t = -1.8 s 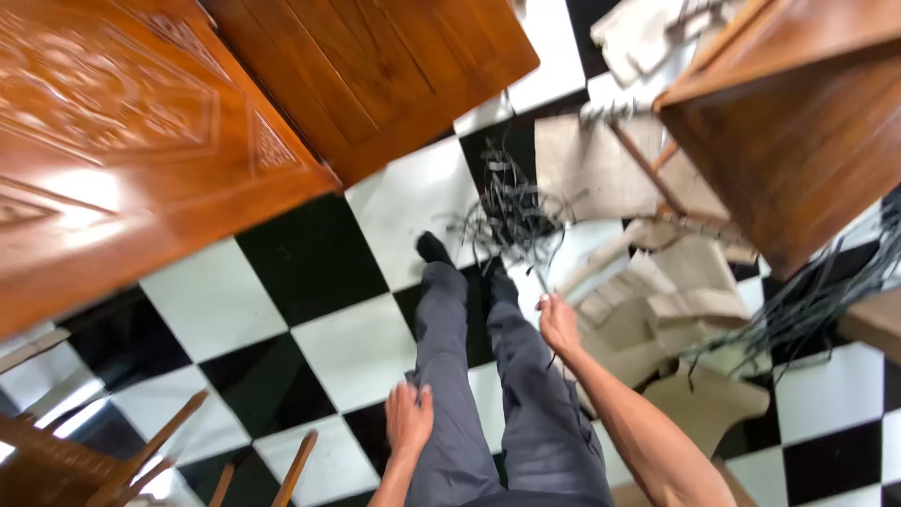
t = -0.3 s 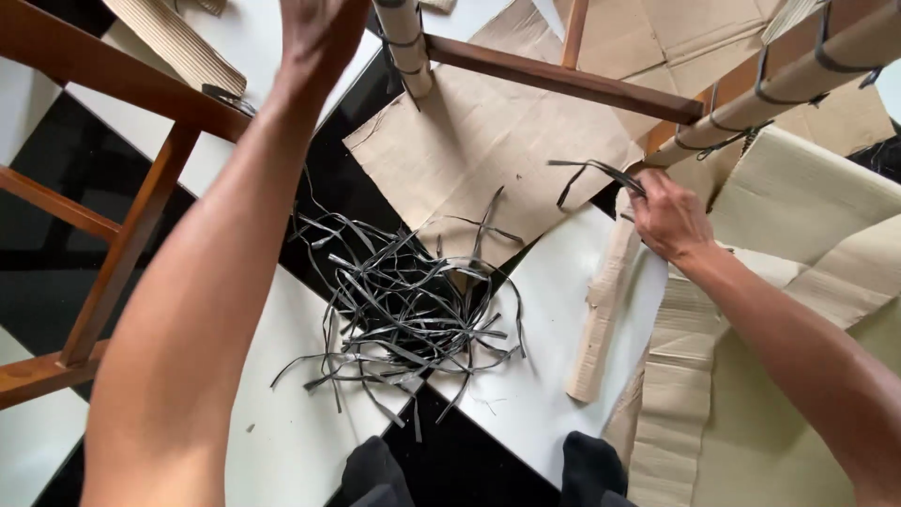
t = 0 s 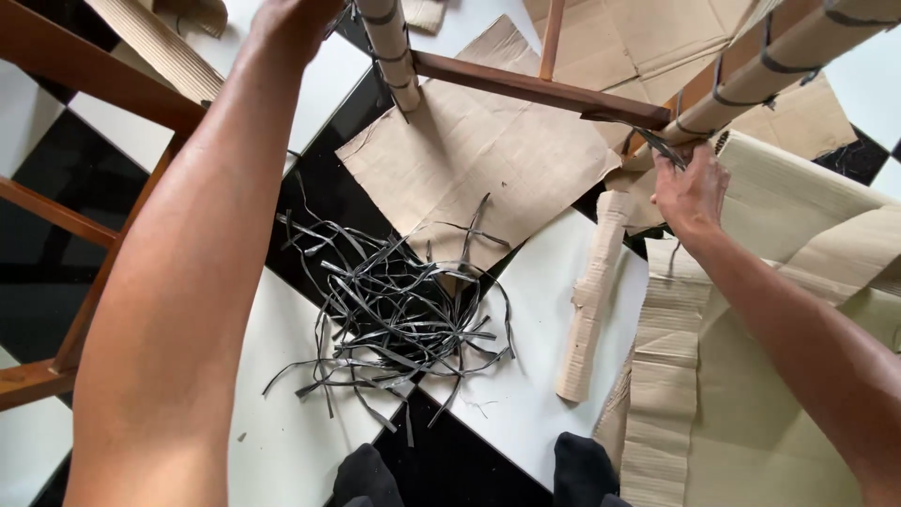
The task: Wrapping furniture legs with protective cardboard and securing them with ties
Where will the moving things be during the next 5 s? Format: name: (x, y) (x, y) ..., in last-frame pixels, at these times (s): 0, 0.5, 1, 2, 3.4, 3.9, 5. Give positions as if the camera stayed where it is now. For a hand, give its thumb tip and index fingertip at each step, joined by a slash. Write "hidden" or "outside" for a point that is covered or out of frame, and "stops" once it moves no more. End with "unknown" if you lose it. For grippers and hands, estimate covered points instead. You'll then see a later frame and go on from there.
folded cardboard strip: (593, 297) (593, 297) (593, 297) (593, 297) (593, 297) (582, 321) (549, 168)
black plastic tie: (656, 145) (664, 139) (654, 178) (539, 256) (609, 213) (608, 209) (667, 139)
tangled pile of black ties: (397, 313) (397, 313) (397, 313) (397, 313) (392, 362) (379, 369) (374, 387)
wooden furniture with cardboard-wrapped legs: (543, 87) (537, 116) (528, 141) (534, 148) (536, 140) stops
left hand: (345, 6)/outside (347, 25)/(339, 12) (344, 55)/(322, 35) (365, 64)/(333, 37) (366, 393)/(380, 342) (414, 374)/(438, 318) (459, 215)/(440, 172)
right hand: (654, 155)/(671, 168) (649, 142)/(696, 126) (644, 191)/(653, 199) (525, 259)/(559, 242) (616, 222)/(626, 207) (603, 218)/(625, 228) (653, 133)/(647, 136)

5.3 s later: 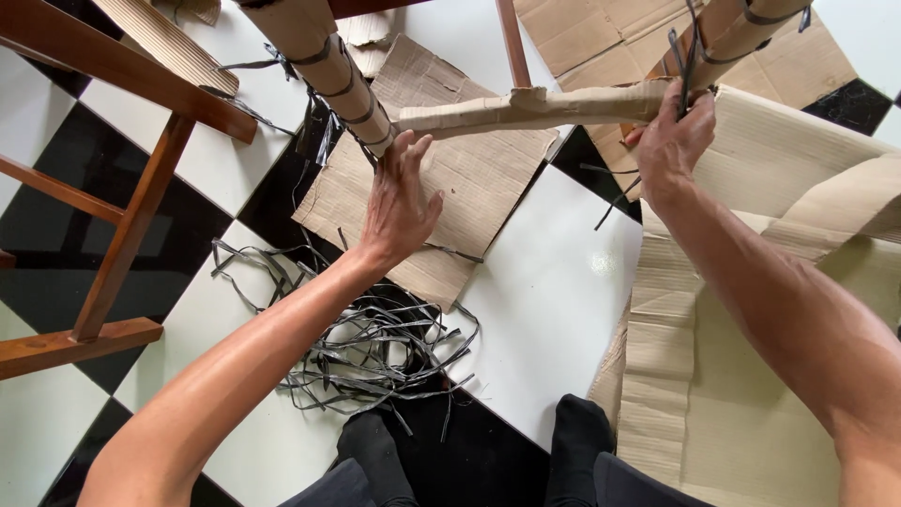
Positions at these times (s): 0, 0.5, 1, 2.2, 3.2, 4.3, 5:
black plastic tie: (684, 87) (657, 100) (629, 105) (544, 137) (488, 197) (442, 159) (431, 184)
left hand: (437, 193)/(428, 138) (460, 173)/(472, 111) (452, 142)/(455, 104) (488, 125)/(510, 136) (436, 129)/(445, 110) (426, 124)/(430, 111) (418, 101)/(423, 83)
right hand: (676, 81)/(671, 94) (638, 95)/(664, 68) (638, 92)/(652, 49) (532, 144)/(513, 153) (469, 197)/(472, 218) (443, 148)/(428, 147) (431, 123)/(423, 144)

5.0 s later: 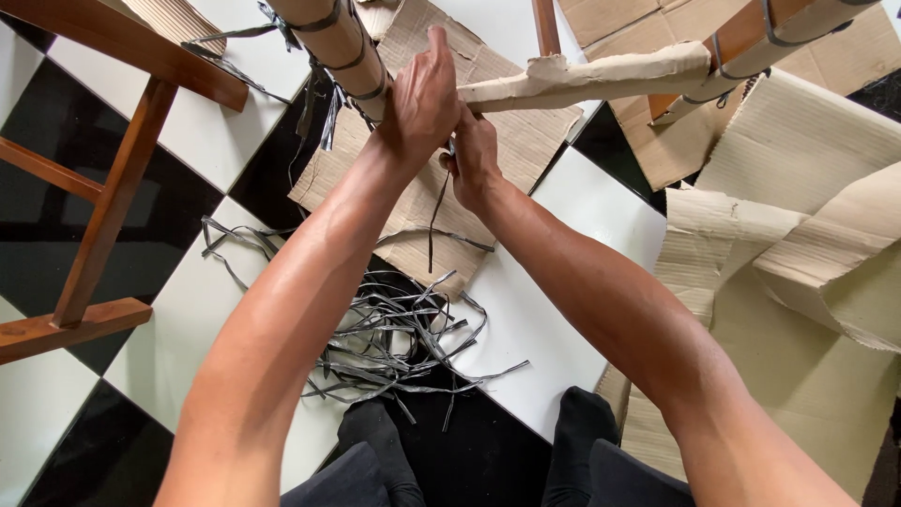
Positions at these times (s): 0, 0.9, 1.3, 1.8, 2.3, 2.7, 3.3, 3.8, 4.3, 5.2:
folded cardboard strip: (558, 83) (558, 77) (558, 80) (564, 86) (575, 90) (564, 92) (570, 94) (571, 101) (574, 101) (567, 109)
black plastic tie: (449, 166) (456, 131) (461, 98) (453, 101) (453, 91) (466, 112) (461, 129) (432, 104) (439, 76) (449, 102)
left hand: (437, 70)/(444, 50) (434, 47)/(437, 44) (452, 56)/(450, 78) (447, 102)/(448, 97) (448, 114)/(454, 116) (448, 110)/(453, 113) (449, 130)/(454, 123) (445, 117)/(437, 115) (449, 81)/(443, 83) (463, 119)/(456, 113)
right hand: (453, 97)/(442, 121) (449, 94)/(437, 135) (454, 116)/(462, 150) (448, 81)/(449, 87) (498, 33)/(478, 49) (463, 102)/(450, 94) (461, 93)/(459, 94) (439, 87)/(443, 89) (452, 104)/(452, 112) (445, 110)/(449, 114)

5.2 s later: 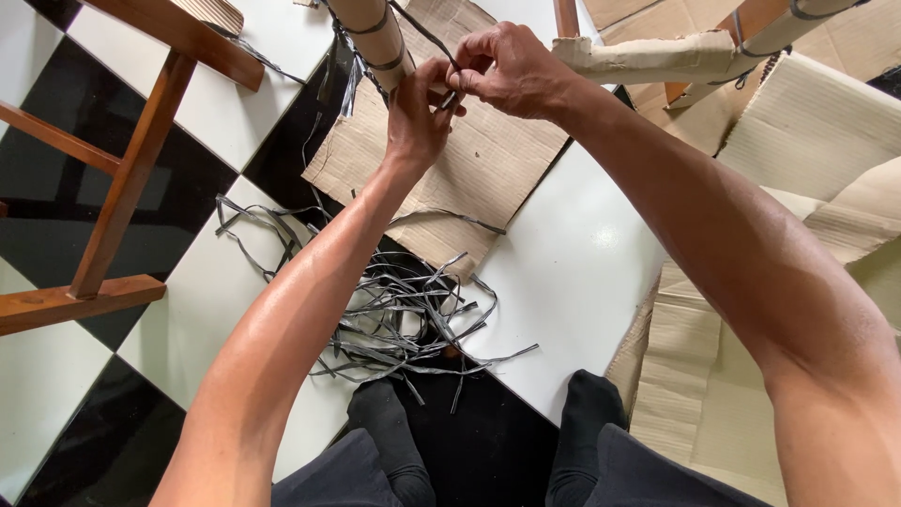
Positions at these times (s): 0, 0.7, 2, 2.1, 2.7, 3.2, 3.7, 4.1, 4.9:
black plastic tie: (453, 73) (464, 100) (462, 80) stops
left hand: (467, 92)/(460, 85) (453, 91)/(465, 99) (438, 123)/(440, 123) (437, 123)/(439, 124) (434, 125)/(432, 122) (445, 127)/(442, 126) (450, 120)/(449, 121) (447, 124)/(446, 127) (448, 135)/(447, 126)
right hand: (449, 81)/(453, 85) (467, 71)/(463, 73) (572, 128)/(582, 120) (598, 112)/(613, 102) (624, 63)/(619, 89) (564, 76)/(586, 74) (560, 85)/(569, 72) (476, 64)/(488, 75) (467, 44)/(475, 54)

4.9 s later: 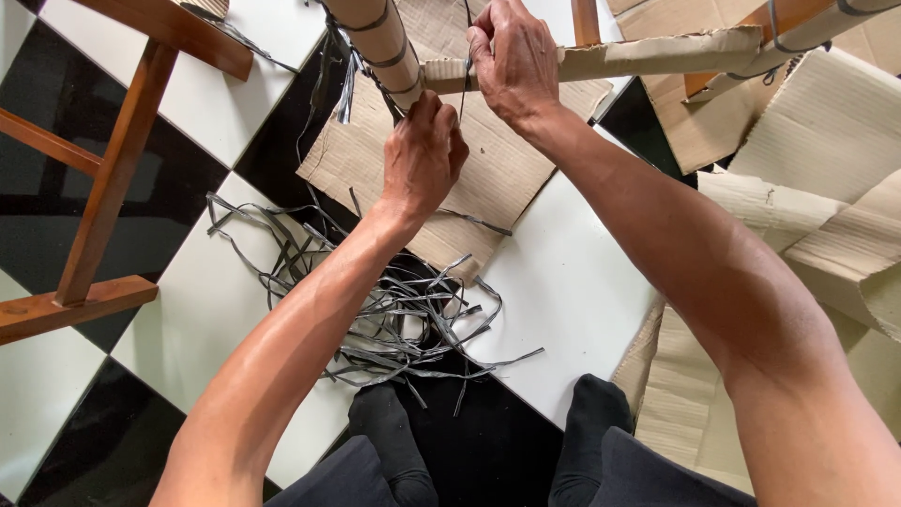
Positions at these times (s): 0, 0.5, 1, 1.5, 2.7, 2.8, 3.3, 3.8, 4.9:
left hand: (452, 128)/(451, 119) (470, 88)/(463, 91) (447, 39)/(447, 30) (464, 77)/(456, 68) (463, 67)/(464, 86) (460, 67)/(459, 87) (433, 85)/(440, 100) (447, 102)/(441, 109) (510, 73)/(525, 46)
right hand: (473, 28)/(481, 39) (460, 36)/(458, 45) (461, 66)/(452, 70) (465, 76)/(457, 68) (471, 68)/(481, 59) (471, 70)/(479, 60) (492, 42)/(497, 47) unknown

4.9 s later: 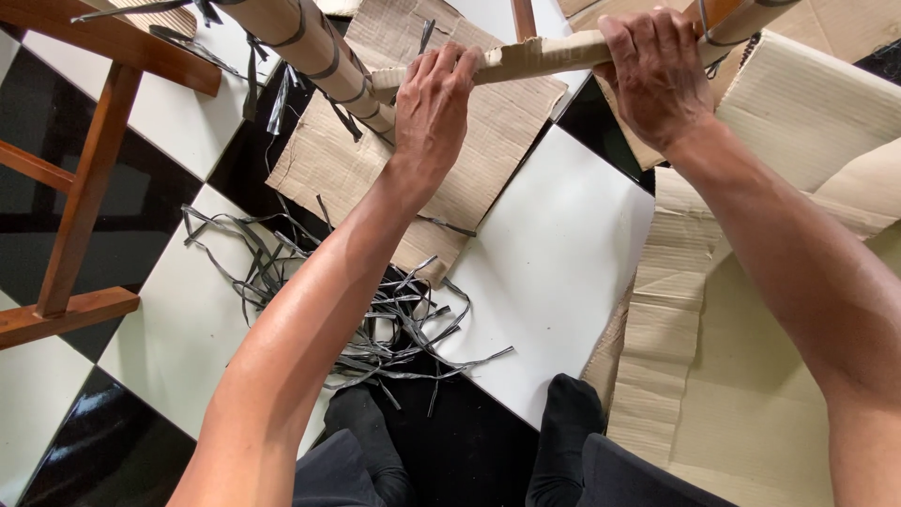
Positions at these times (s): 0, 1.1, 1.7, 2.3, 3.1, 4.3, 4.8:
black plastic tie: hidden (338, 231) (347, 227) (358, 192) (473, 171) (497, 116) (489, 113)
left hand: (463, 79)/(473, 52) (322, 222)/(313, 234) (342, 223)/(339, 227) (358, 188)/(359, 177) (415, 152)/(424, 115) (480, 60)/(478, 49) (466, 36)/(465, 40)
right hand: (588, 56)/(607, 15) (615, 42)/(637, 38) (609, 44)/(618, 41) (599, 57)/(599, 58) (466, 166)/(458, 177) (478, 79)/(480, 71) (468, 64)/(475, 77)

